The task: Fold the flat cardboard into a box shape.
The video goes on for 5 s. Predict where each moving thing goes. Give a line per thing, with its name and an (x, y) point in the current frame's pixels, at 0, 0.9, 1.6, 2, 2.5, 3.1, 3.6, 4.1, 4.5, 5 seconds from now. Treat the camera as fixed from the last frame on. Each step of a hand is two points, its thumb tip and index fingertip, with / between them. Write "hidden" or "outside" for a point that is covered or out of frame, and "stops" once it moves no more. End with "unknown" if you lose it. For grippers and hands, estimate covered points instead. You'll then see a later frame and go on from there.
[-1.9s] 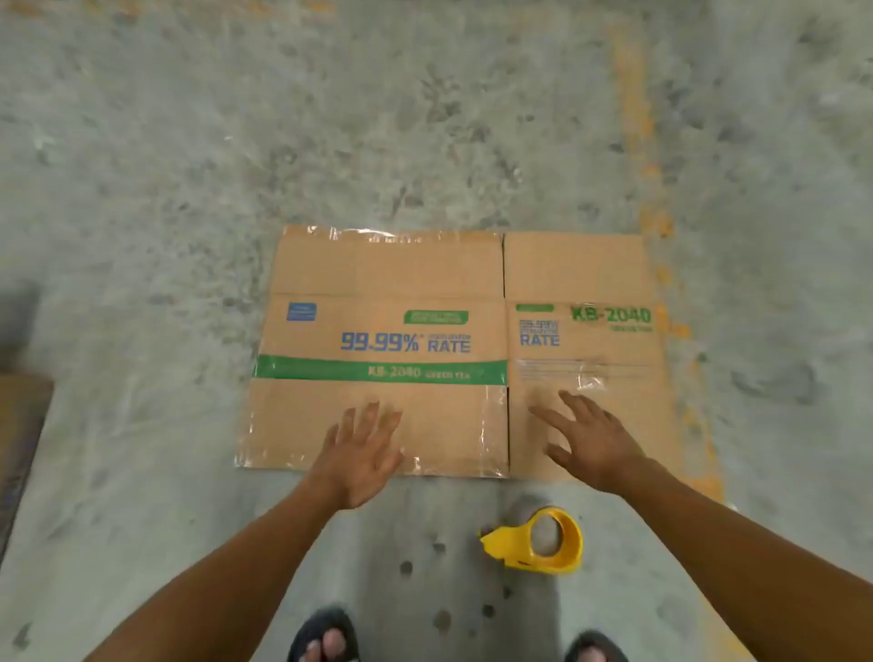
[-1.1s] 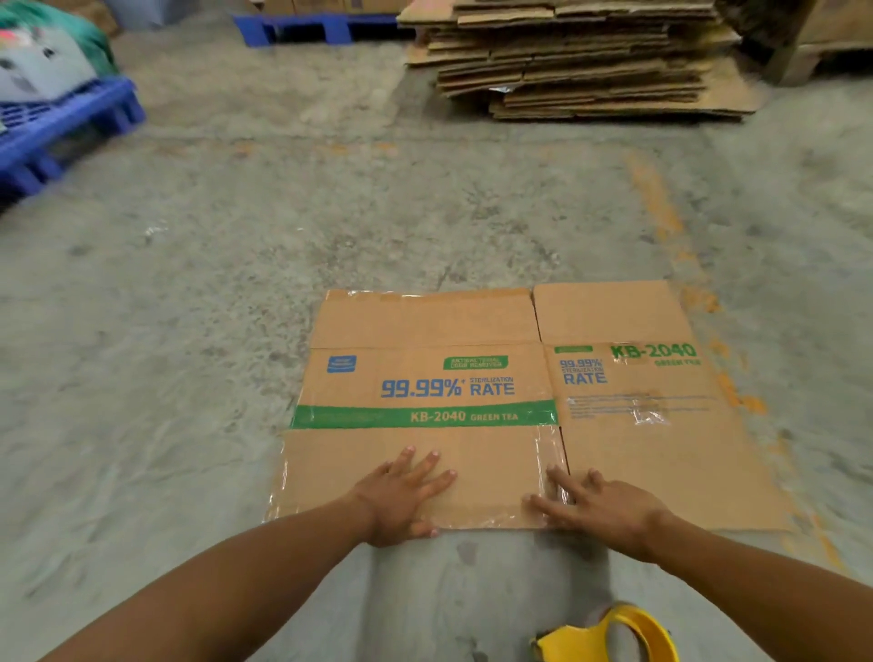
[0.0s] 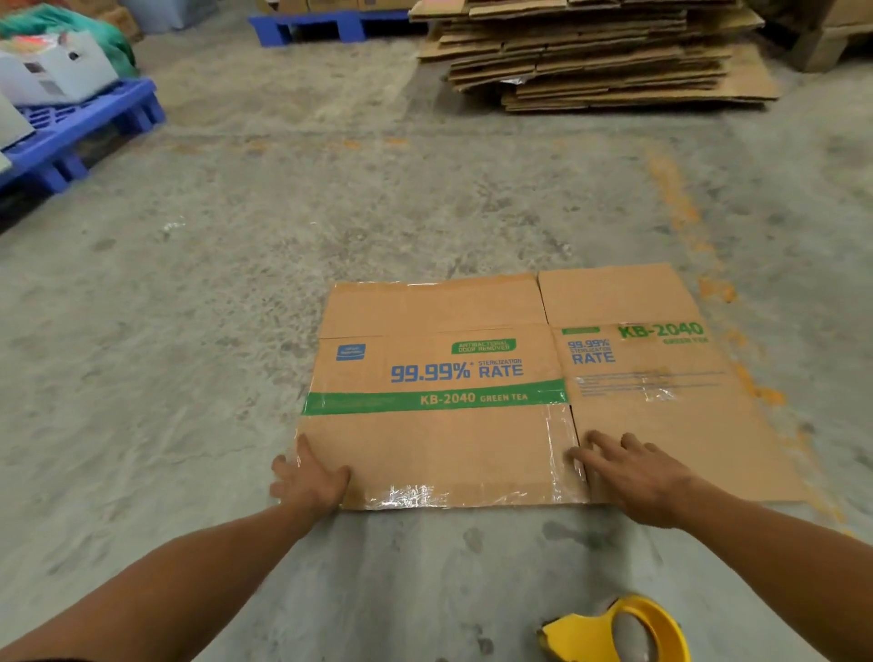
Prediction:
brown cardboard box with green stripe: (525, 382) (525, 382) (521, 369) (526, 370) (482, 357) (450, 340) (458, 336) (519, 314) (561, 191) (589, 230)
left hand: (350, 468)/(302, 438) (404, 508)/(419, 446) (387, 461)/(345, 422) (380, 453)/(327, 426) (363, 393)/(335, 379) (361, 361)/(340, 351) (383, 355)/(364, 355) (342, 308)/(303, 292) (309, 160)/(332, 136) (313, 101)/(328, 127)
right hand: (614, 487)/(570, 443) (529, 463)/(487, 435) (655, 440)/(662, 413) (678, 424)/(730, 404) (678, 388)/(701, 416) (515, 409)/(518, 371) (558, 364)/(558, 347) (625, 253)/(630, 259) (776, 25)/(776, 47) outside/(870, 25)

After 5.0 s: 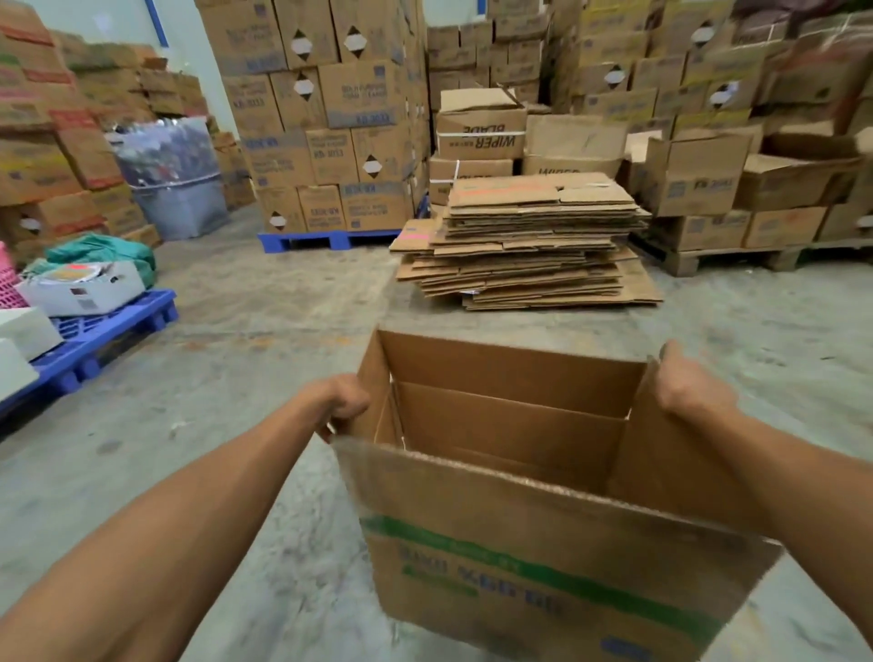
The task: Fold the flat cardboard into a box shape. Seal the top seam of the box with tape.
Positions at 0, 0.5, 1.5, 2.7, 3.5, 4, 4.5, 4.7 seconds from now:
brown cardboard box with green stripe: (532, 498) (527, 502) (524, 520) (514, 540) (535, 542) (535, 554) (540, 612) (540, 612)
left hand: (352, 405)/(358, 413) (383, 412)/(355, 368) (454, 487)/(447, 445) (464, 535)/(454, 520) (442, 501)/(426, 469) (448, 476)/(436, 445) (474, 503)/(459, 464) (473, 504)/(458, 466)
right hand: (666, 371)/(662, 361) (626, 399)/(612, 359) (602, 509)/(571, 464) (536, 438)/(560, 450) (596, 488)/(593, 454) (594, 459)/(600, 434) (515, 606)/(496, 586) outside

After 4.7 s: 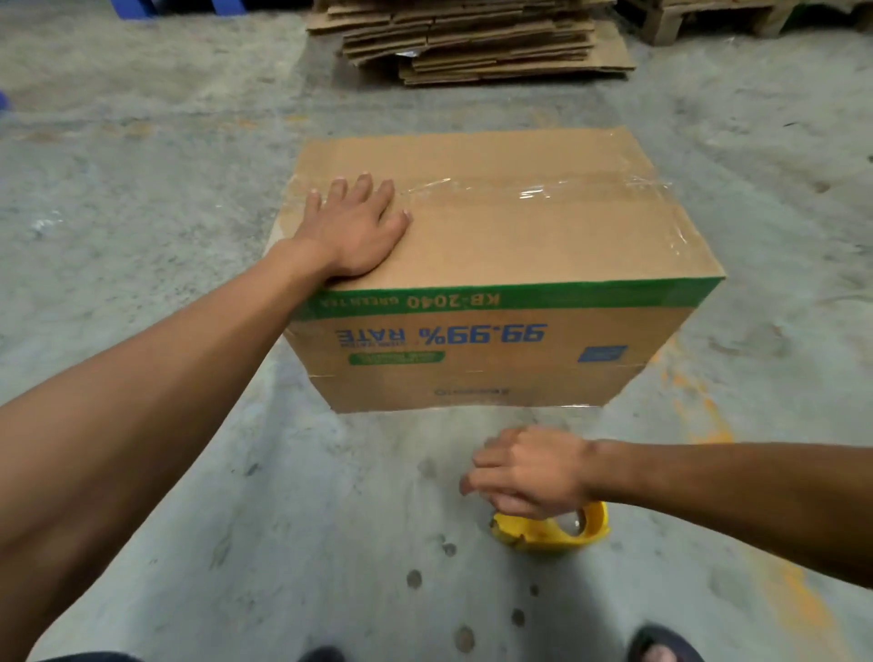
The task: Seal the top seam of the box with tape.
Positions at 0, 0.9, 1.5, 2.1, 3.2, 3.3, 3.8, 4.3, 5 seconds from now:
yellow tape dispenser: (552, 527) (534, 503) (547, 149) (606, 125) (558, 193) (540, 197) (502, 149) (451, 157) (439, 162)
left hand: (406, 212)/(388, 181) (416, 216)/(403, 185) (417, 130)/(429, 174) (515, 92)/(521, 126) (450, 214)/(452, 207) (419, 221)/(418, 208) (259, 145)/(258, 141) (253, 162)/(259, 173) (275, 222)/(278, 214)
right hand: (490, 495)/(471, 484) (504, 489)/(484, 469) (567, 21)/(493, 47) (644, 2)/(566, 67) (538, 130)/(489, 123) (524, 142)/(472, 130) (466, 110)/(436, 104) (408, 135)/(389, 128) (398, 146)/(380, 143)

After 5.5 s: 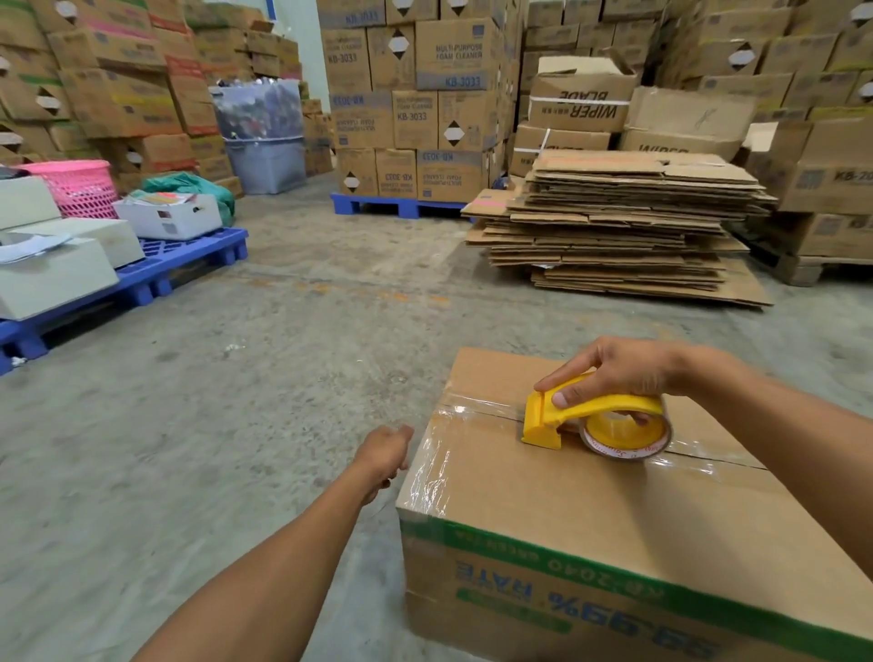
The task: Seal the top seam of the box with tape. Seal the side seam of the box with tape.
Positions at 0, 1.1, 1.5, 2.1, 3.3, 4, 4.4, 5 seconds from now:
yellow tape dispenser: (600, 418) (624, 414) (786, 442) (861, 449) outside outside outside outside
left hand: (417, 421)/(413, 444) (521, 430)/(510, 386) (546, 429)/(518, 383) (692, 467)/(671, 412) outside/(839, 434) outside/(850, 454) outside outside
right hand: (556, 398)/(538, 387) (602, 404)/(561, 385) (753, 437)/(700, 413) (831, 442)/(767, 417) outside outside outside outside

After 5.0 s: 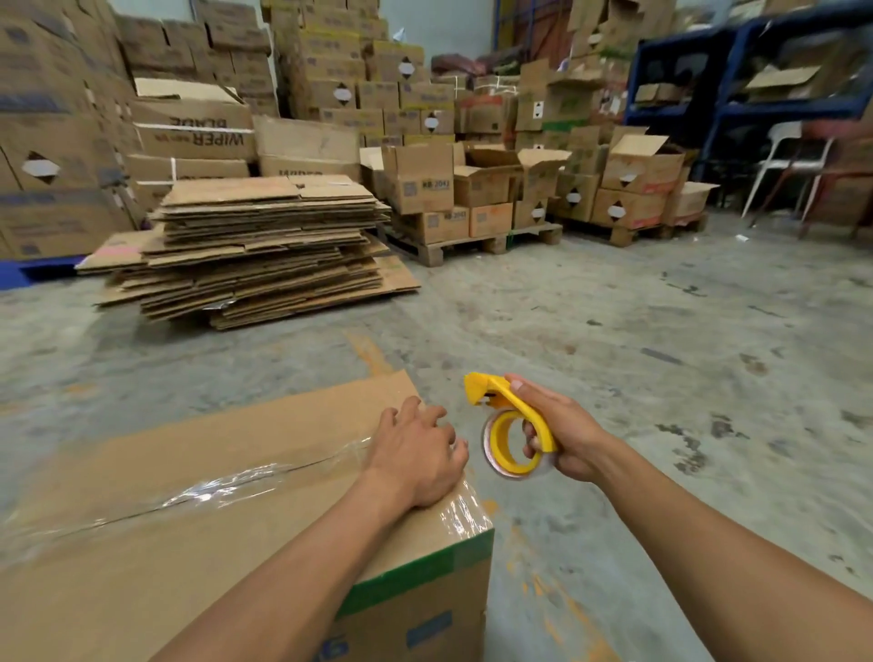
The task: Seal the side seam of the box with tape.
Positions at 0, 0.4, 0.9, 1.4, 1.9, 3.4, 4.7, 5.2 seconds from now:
yellow tape dispenser: (511, 424) (543, 415) (548, 412) (519, 452) (536, 451) (559, 490) (439, 491) (444, 499)
left hand: (463, 434)/(448, 434) (439, 349)/(457, 406) (489, 394)/(494, 408) (439, 427)/(438, 439) (387, 368)/(383, 385) (370, 334)/(372, 343) (388, 371)/(386, 363) (396, 327)/(424, 351)
right hand: (513, 387)/(503, 381) (553, 378)/(561, 416) (562, 364)/(562, 398) (506, 402)/(475, 394) (525, 421)/(492, 399) (521, 440)/(503, 423) (412, 436)/(418, 421) (414, 444)/(422, 433)

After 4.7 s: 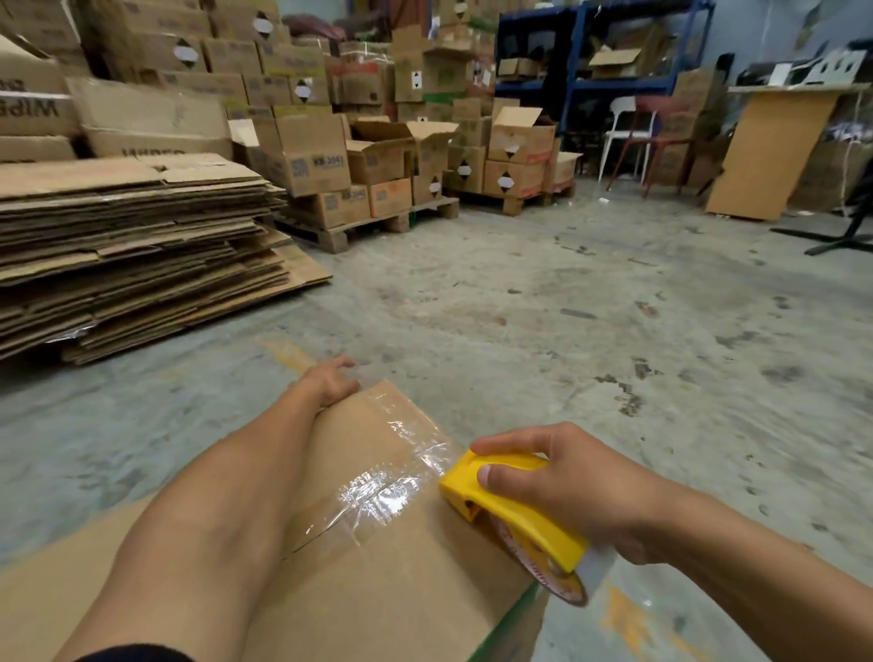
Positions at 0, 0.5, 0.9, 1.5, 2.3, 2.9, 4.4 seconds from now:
brown cardboard box with green stripe: (321, 546) (321, 546) (321, 546) (321, 546) (321, 546) (321, 546) (395, 591)
yellow tape dispenser: (525, 521) (531, 528) (538, 526) (542, 532) outside outside outside
left hand: (356, 381)/(346, 371) (386, 332)/(410, 352) (405, 399)/(409, 354) (453, 453)/(465, 417) (452, 446)/(457, 410) (537, 525)/(528, 469) outside
right hand: (475, 464)/(466, 442) (479, 473)/(472, 455) (483, 468)/(478, 448) (496, 466)/(488, 451) (673, 622)/(641, 597) outside outside

